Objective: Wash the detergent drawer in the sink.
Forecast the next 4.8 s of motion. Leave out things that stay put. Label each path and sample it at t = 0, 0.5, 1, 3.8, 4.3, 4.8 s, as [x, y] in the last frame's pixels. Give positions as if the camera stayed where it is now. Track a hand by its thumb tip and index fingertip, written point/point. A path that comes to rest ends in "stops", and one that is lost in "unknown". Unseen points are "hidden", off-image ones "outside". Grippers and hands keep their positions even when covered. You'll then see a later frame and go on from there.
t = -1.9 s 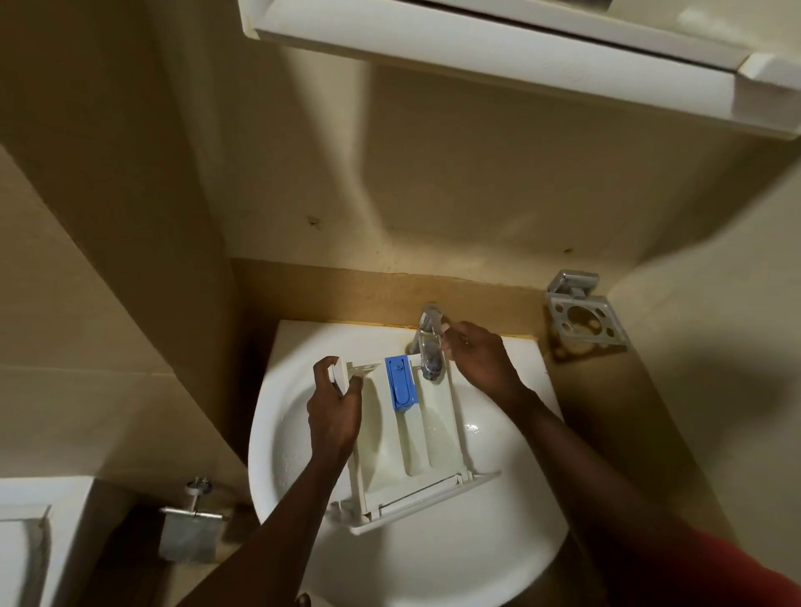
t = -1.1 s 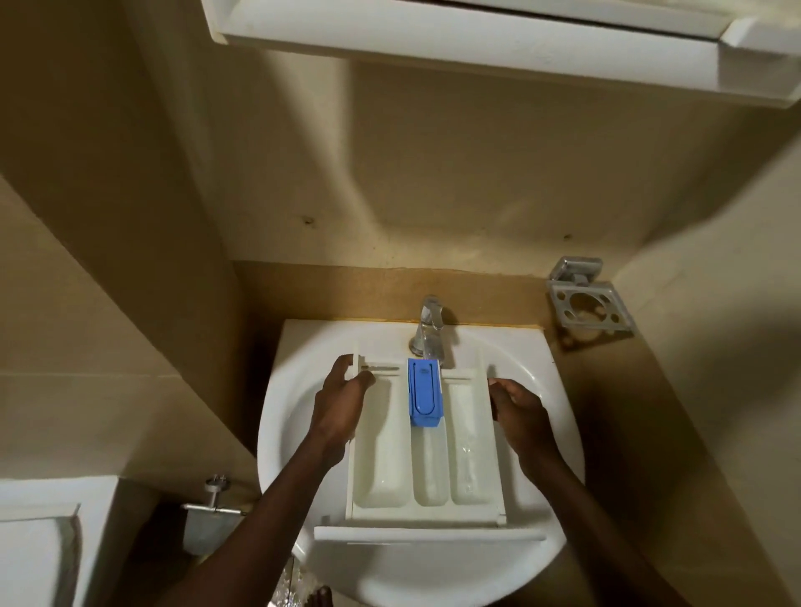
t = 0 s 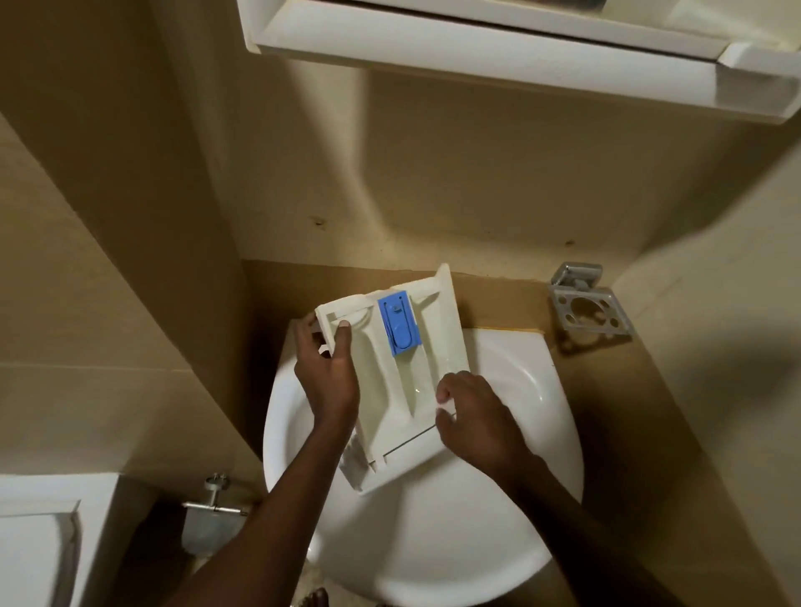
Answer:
white detergent drawer with blue insert: [399, 378] [389, 405] [399, 419] hidden hidden [420, 488]
left hand: [340, 322]/[324, 311] [330, 353]/[319, 342] [343, 355]/[334, 356] unknown
right hand: [443, 407]/[442, 400] [402, 416]/[411, 371] [403, 385]/[419, 382] unknown

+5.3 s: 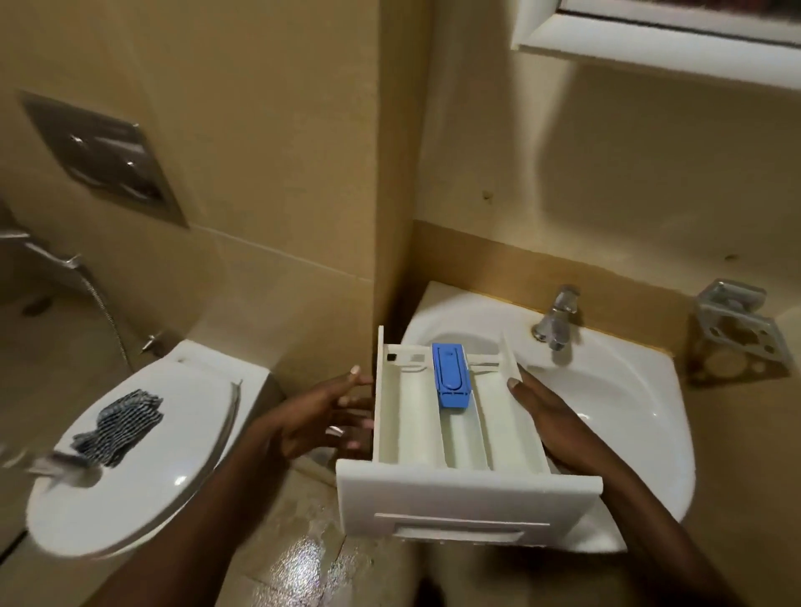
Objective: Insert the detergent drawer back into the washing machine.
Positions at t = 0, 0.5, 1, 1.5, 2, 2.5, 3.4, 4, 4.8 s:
white detergent drawer with blue insert: [461, 441] [17, 598] outside hidden hidden hidden outside outside hidden
left hand: [362, 369]/[376, 385] outside unknown
right hand: [510, 378]/[500, 356] [104, 478]/[99, 447] outside unknown

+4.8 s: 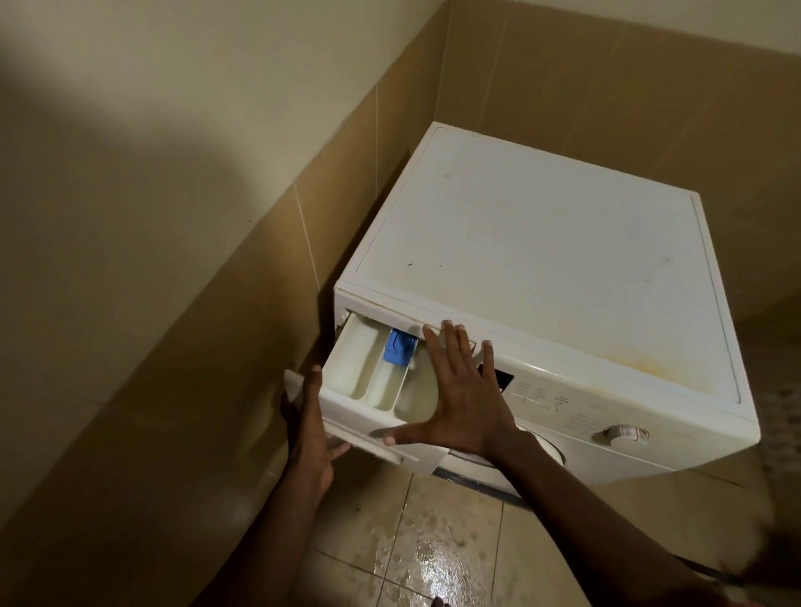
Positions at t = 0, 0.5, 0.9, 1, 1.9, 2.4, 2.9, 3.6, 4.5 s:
white detergent drawer with blue insert: [373, 393] [377, 379] [385, 363] [387, 358] [396, 329] [407, 331] [411, 330] [388, 376] [378, 402]
left hand: [319, 376]/[299, 383] [344, 357]/[331, 365] [393, 344]/[361, 351] [394, 340]/[365, 348] [402, 314]/[382, 324] [397, 309]/[401, 316] [405, 310]/[404, 320] [370, 366]/[374, 369] [356, 411]/[356, 407]
right hand: [386, 434]/[430, 323] [394, 405]/[430, 313] [408, 380]/[438, 310] [409, 375]/[440, 313] [416, 349]/[444, 312] [499, 296]/[506, 299] [500, 298]/[508, 301] stops

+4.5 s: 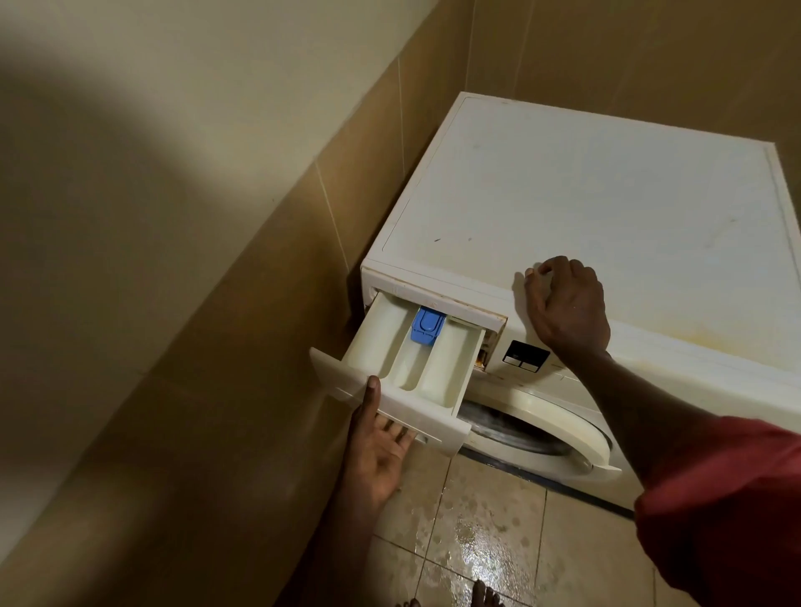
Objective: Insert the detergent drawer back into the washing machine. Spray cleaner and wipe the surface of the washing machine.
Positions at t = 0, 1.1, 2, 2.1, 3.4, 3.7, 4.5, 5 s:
white detergent drawer with blue insert: [403, 375] [412, 351] [428, 322] [428, 321] [419, 321] stops
left hand: [383, 386]/[386, 384] [406, 342]/[399, 345] [427, 292]/[423, 306] [426, 291]/[420, 309] [731, 440]/[715, 438] outside outside outside
right hand: [537, 272]/[545, 277] [539, 272]/[544, 278] [536, 273]/[542, 276] [535, 273]/[543, 275] outside outside outside outside

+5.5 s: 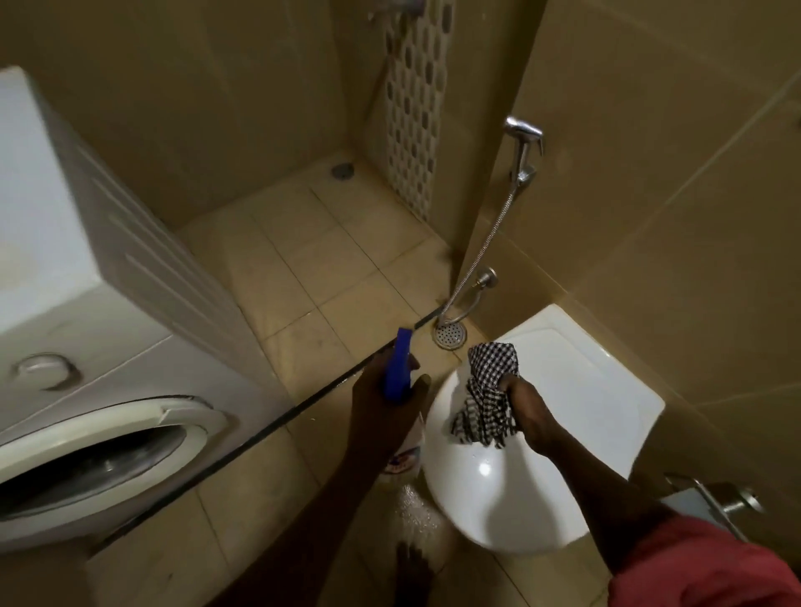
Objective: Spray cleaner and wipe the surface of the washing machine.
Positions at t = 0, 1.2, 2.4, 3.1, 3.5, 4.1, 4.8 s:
clear spray bottle with blue nozzle: [399, 419] outside outside outside outside outside outside
black and white checkered cloth: [487, 394] outside outside outside outside outside outside
left hand: [428, 381]/[417, 361] outside outside outside outside outside outside
right hand: [503, 384]/[485, 384] outside outside outside outside outside outside

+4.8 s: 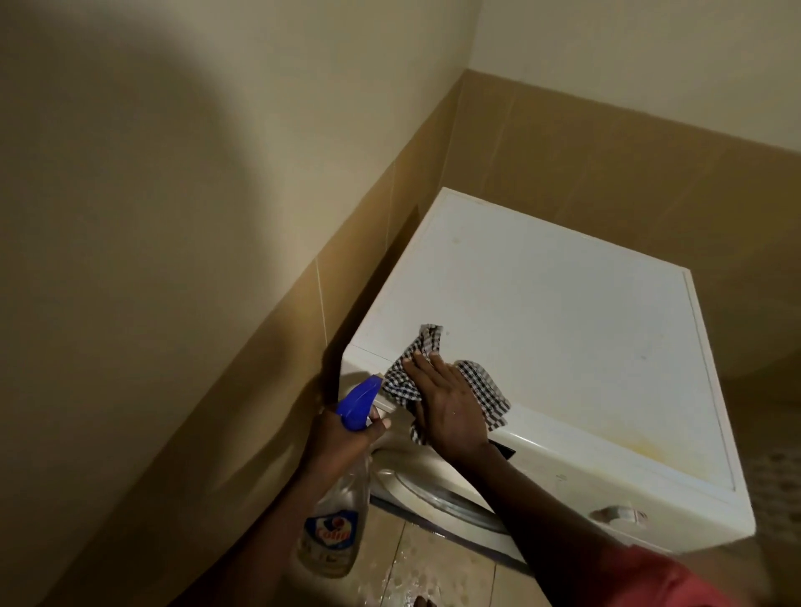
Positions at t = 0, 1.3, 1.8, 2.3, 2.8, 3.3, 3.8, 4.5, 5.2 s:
clear spray bottle with blue nozzle: [339, 488] [491, 540] [422, 508] [374, 509] [350, 500] [320, 501] [329, 491] [472, 530] [589, 574]
black and white checkered cloth: [444, 382] [620, 448] [543, 434] [494, 401] [433, 369] [398, 364] [431, 382] [728, 452] outside
left hand: [387, 425]/[370, 420] [546, 496]/[535, 480] [470, 450]/[456, 433] [424, 448]/[406, 437] [396, 437]/[383, 424] [366, 436]/[356, 431] [377, 431]/[366, 429] [532, 482]/[516, 476] [670, 538]/[645, 519]
right hand: [415, 404]/[409, 364] [620, 453]/[609, 423] [528, 464]/[531, 416] [475, 417]/[482, 379] [413, 386]/[421, 351] [381, 387]/[381, 347] [426, 411]/[413, 371] [760, 446]/[757, 410] outside

